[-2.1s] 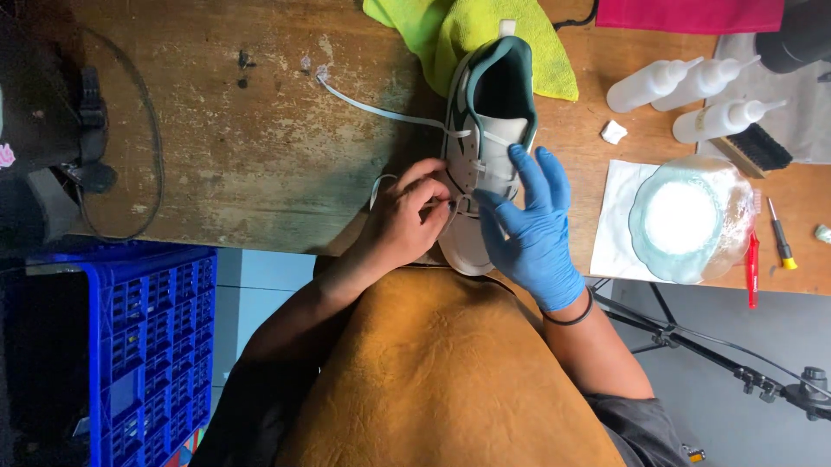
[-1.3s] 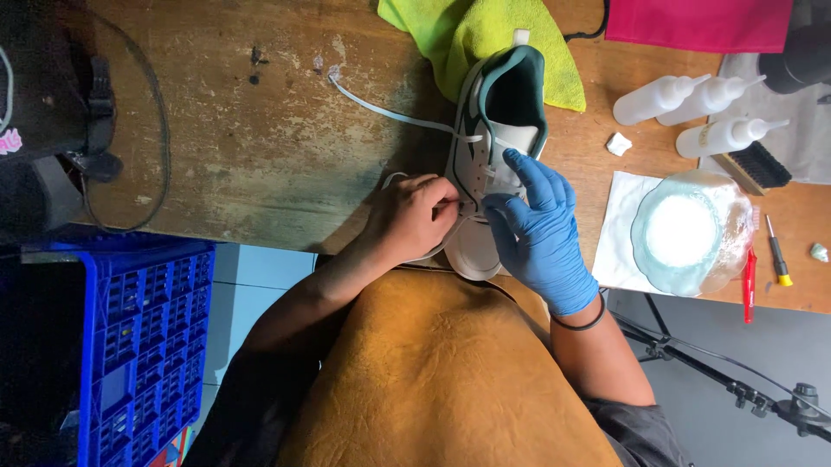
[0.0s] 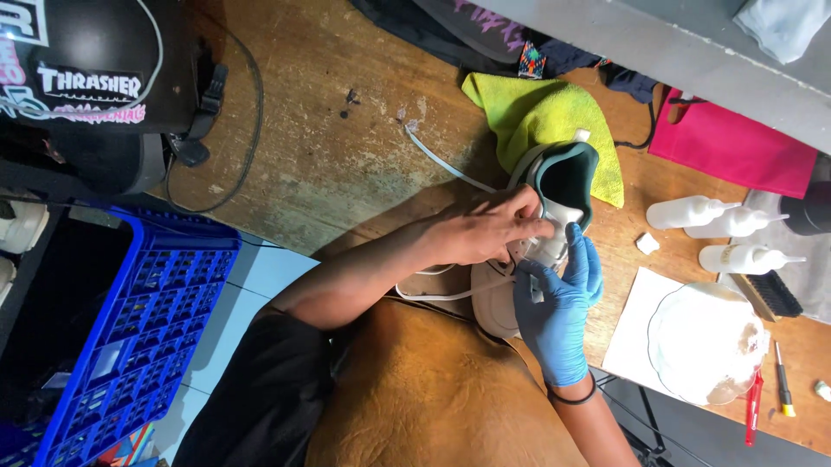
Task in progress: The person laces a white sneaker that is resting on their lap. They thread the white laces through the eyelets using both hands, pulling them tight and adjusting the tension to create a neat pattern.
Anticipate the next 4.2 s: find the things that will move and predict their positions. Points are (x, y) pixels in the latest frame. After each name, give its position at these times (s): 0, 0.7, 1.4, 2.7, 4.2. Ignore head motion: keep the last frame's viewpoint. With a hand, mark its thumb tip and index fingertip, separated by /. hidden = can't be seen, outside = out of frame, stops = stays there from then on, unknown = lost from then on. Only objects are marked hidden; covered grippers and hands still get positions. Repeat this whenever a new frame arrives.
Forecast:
white shoelace: (522, 259) (523, 258) (522, 252) (562, 264) (531, 260)
left hand: (508, 253)/(548, 238) (514, 262)/(537, 234) (517, 259)/(536, 232) (525, 267)/(530, 258) (503, 264)/(490, 260)
right hand: (527, 269)/(524, 263) (526, 271)/(523, 261) (524, 263)/(525, 260) (732, 307)/(721, 297) (554, 292)/(569, 283)

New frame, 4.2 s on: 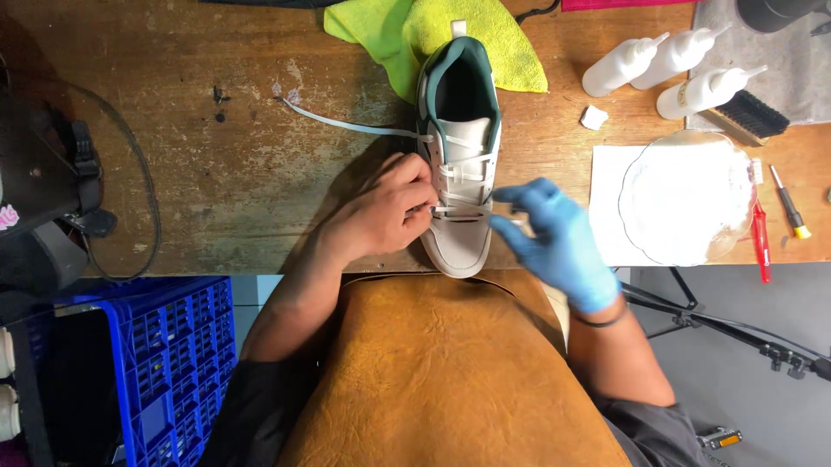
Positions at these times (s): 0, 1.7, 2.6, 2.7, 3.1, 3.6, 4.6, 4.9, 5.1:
white shoelace: (460, 192) (478, 197) (477, 193) (477, 190) (480, 192) (489, 188) stops
left hand: (435, 207)/(420, 208) (452, 232)/(448, 193) (452, 225)/(449, 188) (452, 224)/(451, 189) (454, 221)/(456, 193) (459, 178)/(463, 184) (486, 175)/(484, 178) (477, 189)/(481, 175) (474, 190)/(480, 175)
right hand: (495, 216)/(505, 201) (824, 229)/(785, 259) (779, 237)/(766, 260) (667, 225)/(667, 237) (552, 206)/(563, 168) (525, 194)/(515, 187) (499, 190)/(498, 187) (503, 191)/(503, 187) (495, 191)/(497, 185)

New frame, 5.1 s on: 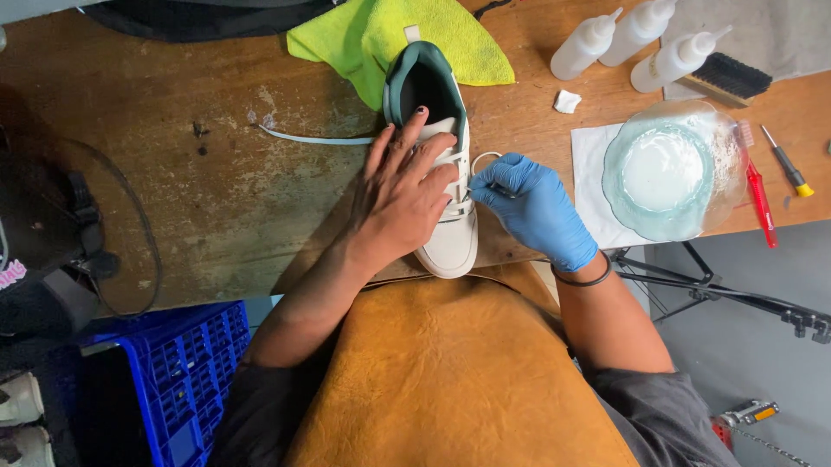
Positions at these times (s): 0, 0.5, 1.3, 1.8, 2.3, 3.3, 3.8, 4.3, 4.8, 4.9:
left hand: (447, 194)/(448, 179) (448, 192)/(448, 179) (450, 185)/(448, 186) (443, 172)/(442, 186) (447, 172)/(434, 186) (448, 185)/(444, 188) stops

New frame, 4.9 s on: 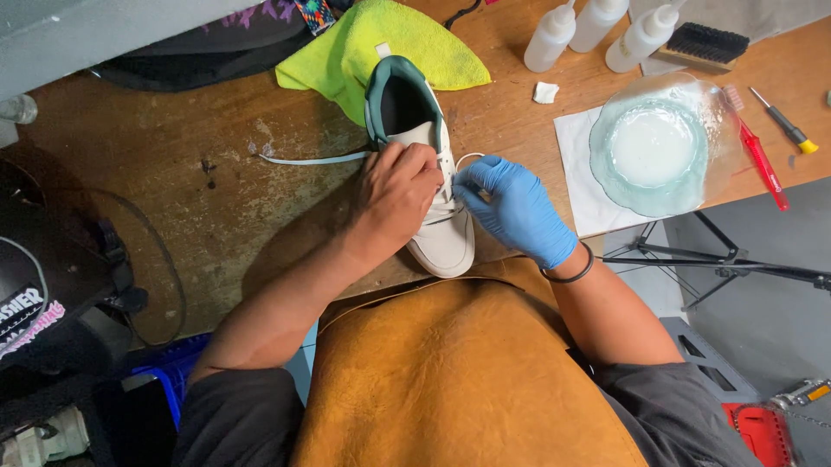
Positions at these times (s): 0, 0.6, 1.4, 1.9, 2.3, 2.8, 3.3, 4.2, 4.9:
white sneaker with green lining: (419, 166) (418, 164) (419, 165) (407, 182) (404, 181) (407, 177) (408, 175) (420, 182) (410, 172)
white shoelace: (448, 192) (445, 190) (437, 189) (424, 199) (411, 203) (398, 184) (392, 191) (400, 201) (409, 191)
left hand: (436, 181)/(432, 187) (437, 181)/(429, 188) (421, 181)/(415, 189) (426, 181)/(418, 195) (398, 175)/(399, 186) (164, 221)/(158, 219) (335, 203)/(321, 176) (324, 197)/(343, 210) (403, 206)/(383, 186)
right hand: (459, 191)/(457, 184) (460, 189)/(459, 186) (467, 205)/(473, 201) (444, 188)/(449, 191) (452, 180)/(432, 172) (446, 190)/(452, 190) (446, 196)/(450, 196) (449, 194)/(456, 199) (443, 161)/(435, 131)

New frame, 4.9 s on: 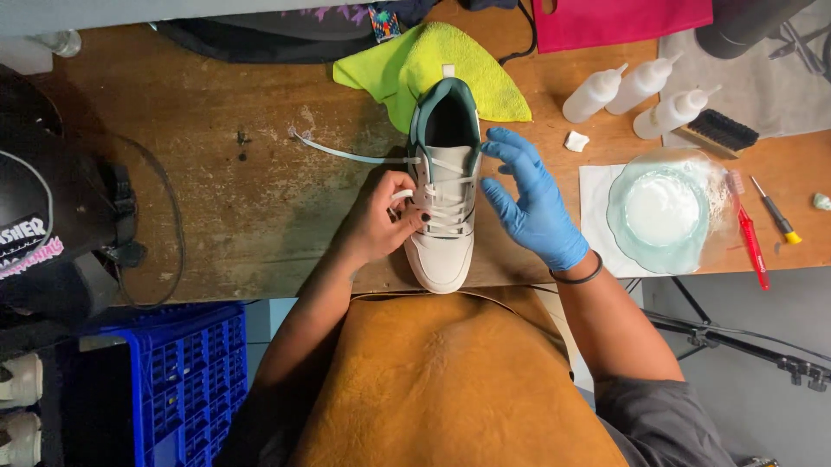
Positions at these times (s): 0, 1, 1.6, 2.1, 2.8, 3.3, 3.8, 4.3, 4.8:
white sneaker with green lining: (444, 185) (453, 195) (445, 193) (451, 190) (450, 194) (449, 193) (449, 201) (441, 208) (442, 208)
white shoelace: (439, 202) (443, 216) (415, 196) (440, 209) (450, 213) (451, 208) (453, 213) (445, 221) (443, 219)
left hand: (431, 216)/(415, 193) (428, 211)/(422, 223) (332, 201)/(334, 205) (427, 236)/(426, 179) (447, 184)/(454, 168) (446, 178)/(456, 154) (479, 154)/(452, 165) (464, 167)/(442, 175) (469, 161)/(434, 170)
right hand: (484, 180)/(483, 151) (471, 184)/(481, 159) (461, 183)/(470, 154) (431, 246)/(428, 232) (459, 160)/(458, 158) (463, 162)/(468, 150) (480, 167)/(479, 132) (436, 206)/(464, 129) (442, 211)/(467, 142)

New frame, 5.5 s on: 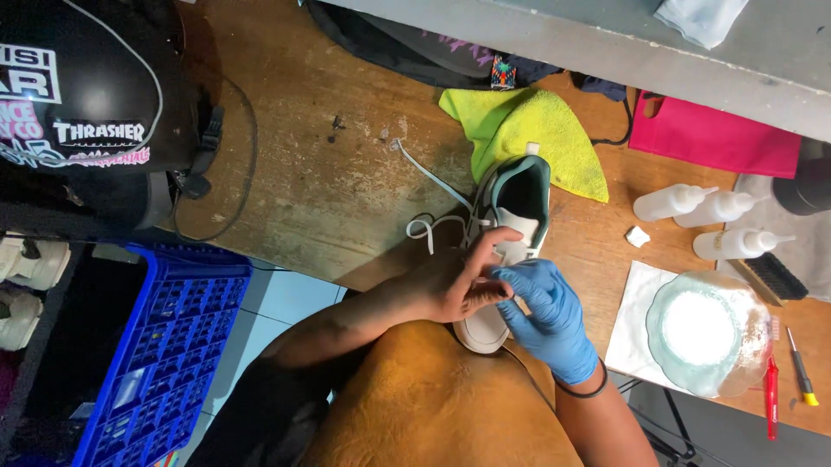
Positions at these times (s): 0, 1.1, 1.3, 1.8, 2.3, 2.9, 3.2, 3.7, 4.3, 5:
white shoelace: (480, 262) (485, 258) (486, 259) (487, 263) (490, 271) (488, 270) (488, 270) (491, 270) (490, 269) (519, 262)
left hand: (510, 293)/(520, 241) (475, 251)/(477, 248) (474, 253)/(475, 251) (480, 253)/(480, 252) (482, 244)/(511, 225) (493, 255)/(498, 225) (493, 256)/(498, 225) (492, 259)/(499, 227) (494, 255)/(500, 227) (492, 248)/(491, 236)
right hand: (496, 295)/(499, 277) (505, 269)/(501, 263) (496, 272)/(499, 269) (506, 260)/(509, 260) (505, 261)/(499, 260) (505, 261)/(501, 259) (508, 254)/(506, 258) (520, 256)/(518, 250) (509, 258)/(503, 248) (674, 293)/(675, 290)

